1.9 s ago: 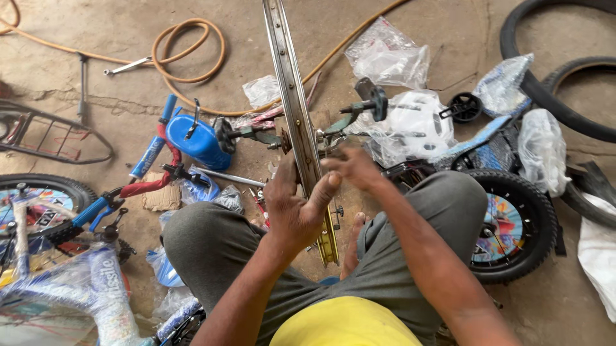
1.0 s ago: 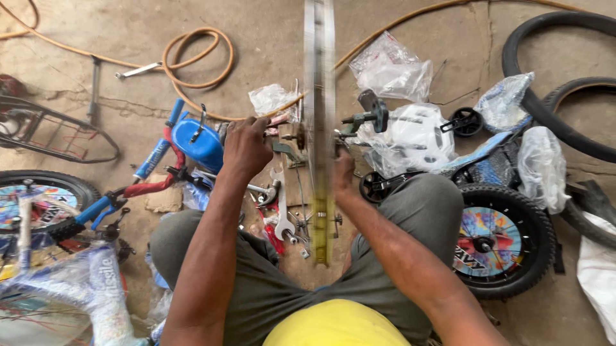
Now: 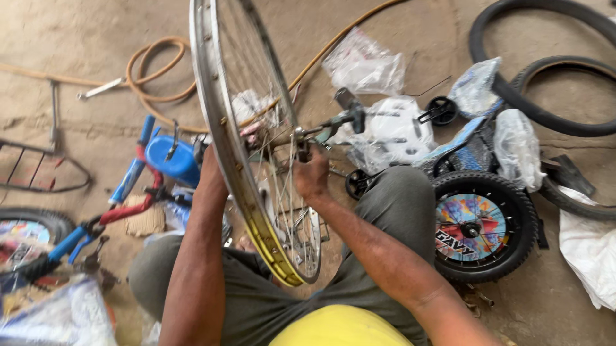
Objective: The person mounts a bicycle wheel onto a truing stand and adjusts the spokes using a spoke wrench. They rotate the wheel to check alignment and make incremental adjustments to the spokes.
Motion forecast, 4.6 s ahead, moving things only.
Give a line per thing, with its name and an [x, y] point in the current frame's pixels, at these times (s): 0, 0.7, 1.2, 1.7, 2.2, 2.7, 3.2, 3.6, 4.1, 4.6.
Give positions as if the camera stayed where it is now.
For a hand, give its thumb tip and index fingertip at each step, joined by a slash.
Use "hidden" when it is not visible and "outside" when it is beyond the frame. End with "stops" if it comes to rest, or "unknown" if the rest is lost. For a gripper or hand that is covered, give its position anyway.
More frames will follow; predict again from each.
silver spoked bicycle wheel: [258, 137] [267, 140] [263, 139] [270, 134] [264, 135] stops
small metal spoke wrench: [299, 137] [305, 132] [300, 133] [302, 130] [300, 130] [300, 130] [295, 128] [396, 82] [380, 81] [377, 83]
left hand: [241, 145]/[241, 139] [250, 145]/[251, 136] [222, 131]/[215, 126] [181, 137]/[205, 166] [191, 145]/[204, 155] [275, 170]/[285, 172] [277, 159]/[284, 163] [275, 159]/[278, 164] [275, 165]/[281, 169] [283, 166]/[284, 167]
right hand: [286, 160]/[296, 155] [288, 160]/[299, 151] [286, 160]/[297, 150] [288, 158]/[295, 150] [288, 156]/[296, 149] [286, 159]/[296, 149] [283, 150]/[293, 150] [371, 83]/[366, 86] [361, 90]/[357, 93] [359, 92]/[357, 108]

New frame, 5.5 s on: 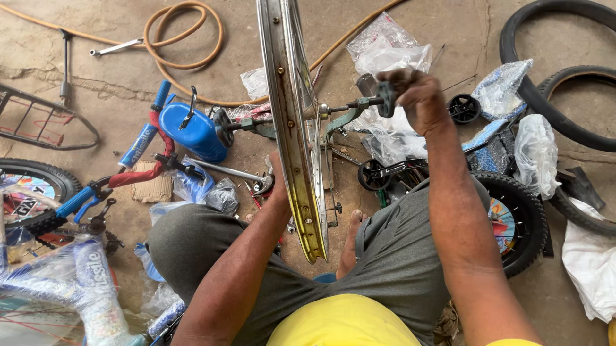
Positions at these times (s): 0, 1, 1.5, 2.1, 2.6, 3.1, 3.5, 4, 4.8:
silver spoked bicycle wheel: [295, 115] [294, 112] [301, 112] [323, 115] [298, 110] [300, 104] [313, 79] stops
small metal spoke wrench: [408, 73] [402, 78] [396, 78] [390, 90] [386, 99] [367, 82] [360, 101] [351, 100] [337, 107]
dark round truing stand screw knob: [222, 128] [222, 128] [222, 128] [222, 128] [222, 128] [222, 128] [221, 100] [227, 103] [232, 105]
dark round truing stand screw knob: [385, 99] [383, 98] [384, 98] [393, 105] [390, 113] [387, 112] [388, 113] [385, 111] [400, 97]
left hand: [300, 146]/[305, 152] [292, 138]/[300, 147] [300, 136]/[303, 135] [317, 142]/[318, 138] [300, 141]/[305, 144] [306, 147]/[296, 150] [237, 76]/[225, 73] [240, 86]/[231, 82] [238, 72]/[231, 77]
right hand: [395, 95]/[389, 84] [393, 89]/[385, 79] [393, 82]/[379, 95] [398, 82]/[387, 93] [378, 108]/[389, 108] [369, 94]/[373, 98] [363, 108]/[369, 109] [358, 104]/[359, 111] [340, 111]/[344, 111]

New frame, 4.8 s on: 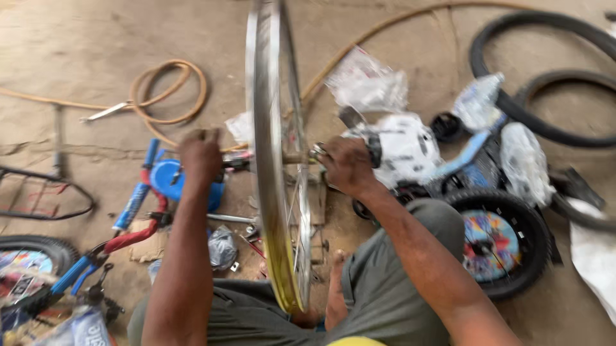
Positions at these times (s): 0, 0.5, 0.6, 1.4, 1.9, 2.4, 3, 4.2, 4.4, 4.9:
small metal spoke wrench: [317, 152] [307, 147] [308, 146] [318, 141] stops
dark round truing stand screw knob: [214, 165] [214, 161] [214, 160] [215, 152] [217, 149] [219, 147] stops
left hand: [217, 130]/[211, 135] [204, 123]/[196, 123] [211, 130]/[199, 123] [233, 145]/[219, 133] [238, 140]/[222, 130] [238, 133]/[225, 131] [238, 135]/[225, 129] [238, 139]/[221, 132] [231, 134]/[220, 134] [233, 140]/[218, 134]
right hand: [320, 155]/[324, 155] [316, 153]/[317, 148] [316, 150]/[317, 145] [321, 145]/[327, 142] [321, 143]/[326, 138] [322, 145]/[327, 141] [321, 144]/[327, 144] [321, 141]/[325, 145] [319, 140]/[325, 141] [320, 141]/[324, 140]

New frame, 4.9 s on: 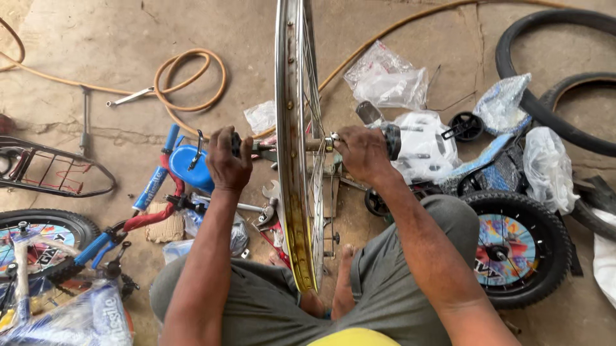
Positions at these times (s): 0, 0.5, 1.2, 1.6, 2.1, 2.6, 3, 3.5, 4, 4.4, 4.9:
small metal spoke wrench: [332, 140] [330, 143] [323, 139] [325, 138] [328, 137] [343, 127] [370, 117] [368, 109] [367, 119] [360, 111] [338, 131]
left hand: [247, 138]/[233, 131] [250, 131]/[238, 126] [241, 139]/[233, 130] [245, 125]/[239, 129] [248, 125]/[241, 129] [245, 129]/[237, 120] [253, 125]/[246, 127] [250, 128]/[241, 122] [254, 127]/[243, 121] [263, 116]/[248, 108] [248, 114]/[273, 99]
right hand: [335, 143]/[339, 142] [333, 144]/[338, 141] [327, 142]/[331, 141] [330, 143]/[335, 141] [333, 139]/[338, 141] [336, 135]/[344, 136] [367, 132]/[370, 126] [369, 116]/[378, 123] [365, 124]/[377, 130] [355, 123]/[360, 120] [337, 143]/[339, 135]

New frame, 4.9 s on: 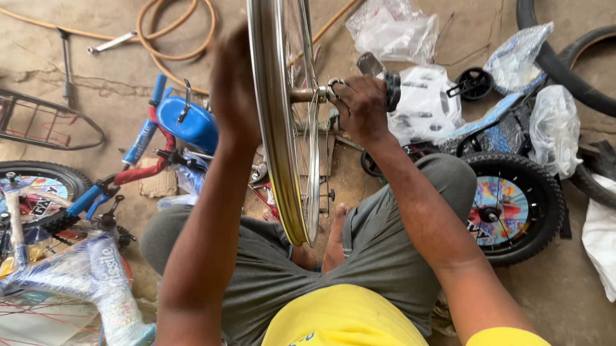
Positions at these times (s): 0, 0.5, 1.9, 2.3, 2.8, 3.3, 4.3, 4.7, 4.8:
silver spoked bicycle wheel: [285, 98] [287, 99] [301, 102] [307, 104] [302, 103] [290, 92] [291, 99] stops
small metal spoke wrench: [334, 87] [333, 86] [335, 149] [339, 147] [330, 157] hidden hidden hidden hidden
left hand: [227, 61]/[257, 44] [297, 220]/[295, 210] [308, 244]/[309, 232] [312, 247]/[307, 230] [308, 248]/[307, 235] [308, 238]/[316, 224] [308, 243]/[306, 236] stops
right hand: [332, 100]/[335, 91] [331, 98]/[333, 90] [331, 143]/[330, 134] [333, 150]/[333, 145] [320, 160]/[330, 148] [315, 153]/[332, 143] stops

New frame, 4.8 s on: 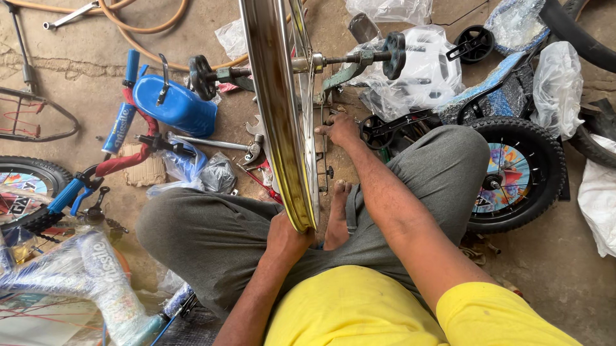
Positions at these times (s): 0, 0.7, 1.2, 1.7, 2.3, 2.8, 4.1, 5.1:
silver spoked bicycle wheel: [281, 73] [281, 79] [275, 91] [270, 97] [266, 99] [268, 97] [282, 59] [288, 59]
small metal spoke wrench: hidden [328, 125] [312, 185] [309, 191] [308, 189] [307, 189] [311, 172] [315, 174]
left hand: [309, 223]/[308, 217] [278, 171]/[286, 174] [302, 164]/[297, 155] [298, 192]/[296, 195] [299, 192]/[298, 186] [297, 190]/[294, 193] [279, 190]/[305, 179] [297, 195]/[315, 177]
right hand: [310, 131]/[327, 119] [324, 126]/[322, 116] [314, 183]/[310, 175] [313, 190]/[307, 183] [309, 191]/[304, 177] [311, 186]/[304, 178] [311, 165]/[303, 169] [315, 169]/[308, 172]

